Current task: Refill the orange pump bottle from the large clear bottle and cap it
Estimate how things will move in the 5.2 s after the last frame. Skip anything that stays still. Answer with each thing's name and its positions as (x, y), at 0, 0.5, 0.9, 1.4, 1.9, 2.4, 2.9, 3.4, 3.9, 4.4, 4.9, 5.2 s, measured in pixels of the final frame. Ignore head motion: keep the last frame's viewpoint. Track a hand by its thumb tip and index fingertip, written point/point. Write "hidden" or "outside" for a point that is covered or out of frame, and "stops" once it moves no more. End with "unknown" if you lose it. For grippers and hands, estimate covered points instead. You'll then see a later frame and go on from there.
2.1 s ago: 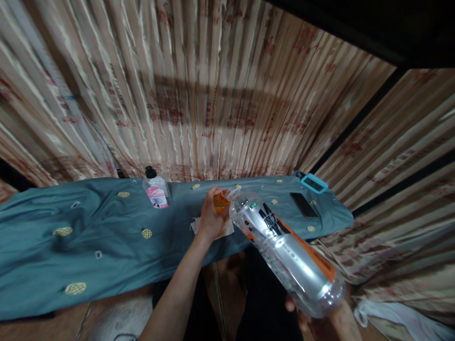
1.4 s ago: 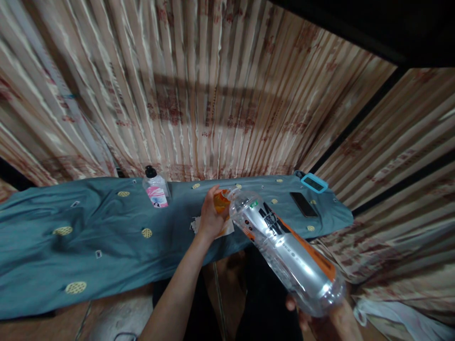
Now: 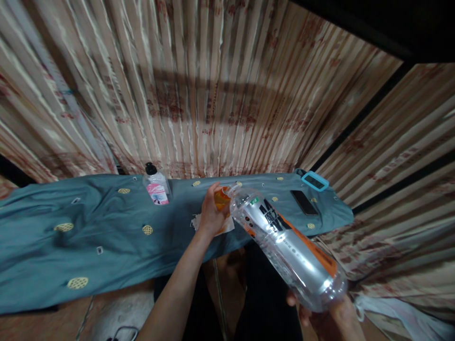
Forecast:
large clear plastic bottle: (289, 250) (288, 249) (287, 247) (287, 245) (287, 247) (289, 249) (288, 249) (282, 249) (275, 244) (274, 244) (227, 261) (190, 257)
left hand: (230, 202)/(219, 184) (231, 201)/(219, 184) (232, 201)/(220, 183) (232, 201)/(220, 183) (231, 201)/(220, 183) (231, 201)/(221, 184) (232, 201)/(220, 183) (232, 200)/(220, 183) (232, 197)/(219, 182) (229, 197)/(215, 181) (207, 293)/(196, 234) (205, 267)/(195, 262)
right hand: (337, 295)/(300, 277) (333, 295)/(305, 273) (333, 291)/(304, 278) (335, 294)/(306, 276) (330, 291)/(305, 274) (329, 297)/(302, 273) (334, 293)/(306, 275) (333, 291)/(304, 273) (313, 277)/(292, 258) (312, 278)/(280, 255) (261, 268)/(235, 274) (217, 255)/(201, 267)

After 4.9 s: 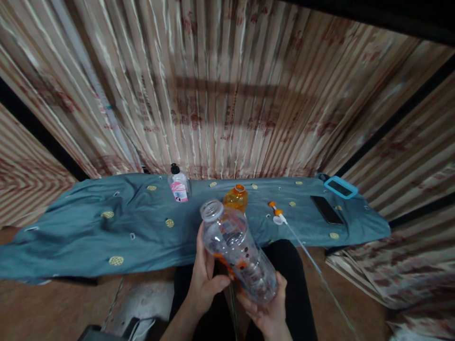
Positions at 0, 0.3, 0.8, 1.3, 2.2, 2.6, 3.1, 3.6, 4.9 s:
large clear plastic bottle: (240, 254) (206, 248) (176, 213) (178, 207) stops
orange pump head with tube: (279, 214) (279, 214) (279, 214) (280, 214) (330, 196) (360, 173) (323, 151) (251, 173) (242, 183)
left hand: (221, 278)/(212, 228) (219, 258)/(211, 253) (191, 217)/(168, 202) (192, 213)/(164, 195) (190, 213)/(153, 198) (213, 238)/(189, 217) (238, 218)/(218, 196) (242, 207)/(229, 189) (243, 208)/(232, 192)
right hand: (274, 268)/(248, 271) (231, 252)/(216, 260) (229, 257)/(224, 253) (285, 226)/(287, 221) (320, 208)/(320, 205) (335, 174)/(329, 174) (292, 158)/(293, 161) (233, 185)/(233, 179) (236, 190)/(238, 181)

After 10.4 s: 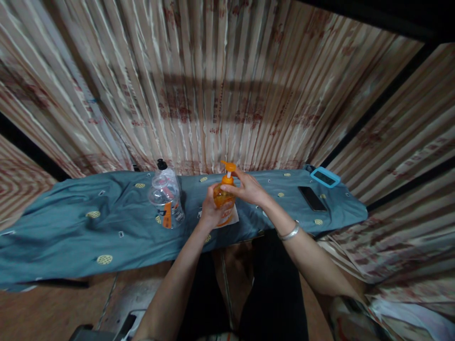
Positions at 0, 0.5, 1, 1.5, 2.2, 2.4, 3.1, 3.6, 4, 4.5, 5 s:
orange soap bottle: (224, 202) (224, 201) (223, 202) (223, 202) (223, 200) (225, 200) (224, 200) (213, 196) (220, 201) (223, 203) (222, 194)
orange pump head with tube: (229, 173) (230, 174) (230, 175) (229, 174) (227, 173) (229, 173) (227, 175) (209, 168) (217, 173) (226, 170) (227, 174)
white tissue: (227, 220) (227, 220) (227, 220) (227, 220) (227, 220) (227, 220) (227, 220) (219, 219) (248, 195) (224, 188) (225, 194)
left hand: (232, 201)/(220, 186) (231, 201)/(221, 187) (231, 202)/(221, 186) (230, 201)/(220, 186) (229, 201)/(219, 186) (229, 201)/(219, 186) (229, 203)/(216, 187) (217, 197)/(200, 184) (224, 200)/(210, 188) (226, 202)/(217, 189) (218, 195)/(217, 186)
right hand: (222, 184)/(223, 177) (221, 184)/(222, 176) (220, 184)/(222, 176) (220, 183)/(222, 176) (221, 181)/(223, 172) (218, 182)/(221, 174) (233, 189)/(237, 182) (223, 207)/(226, 202) (241, 191)/(241, 187) (214, 183)/(217, 176) (210, 196)/(222, 180)

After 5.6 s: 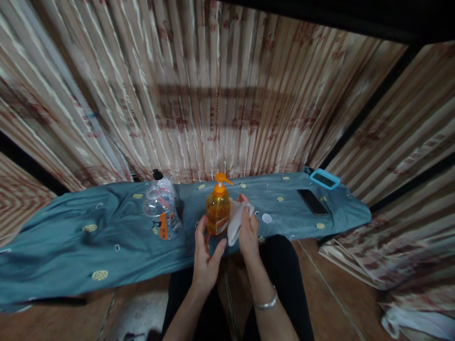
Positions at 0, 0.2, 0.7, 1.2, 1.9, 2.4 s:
orange soap bottle: (218, 213) (218, 213) (218, 213) (221, 209) (217, 204) (214, 208)
white tissue: (237, 219) (231, 246) (202, 193) (219, 194) (209, 213) (212, 225)
left hand: (222, 239)/(204, 219) (215, 252)/(213, 235) (213, 205)/(207, 194) (229, 194)/(221, 192) (217, 214)/(213, 206) (222, 228)/(216, 219)
right hand: (242, 206)/(238, 197) (248, 220)/(229, 211) (229, 196)/(229, 189) (224, 198)/(225, 192) (222, 200)/(224, 192) (217, 204)/(227, 192)

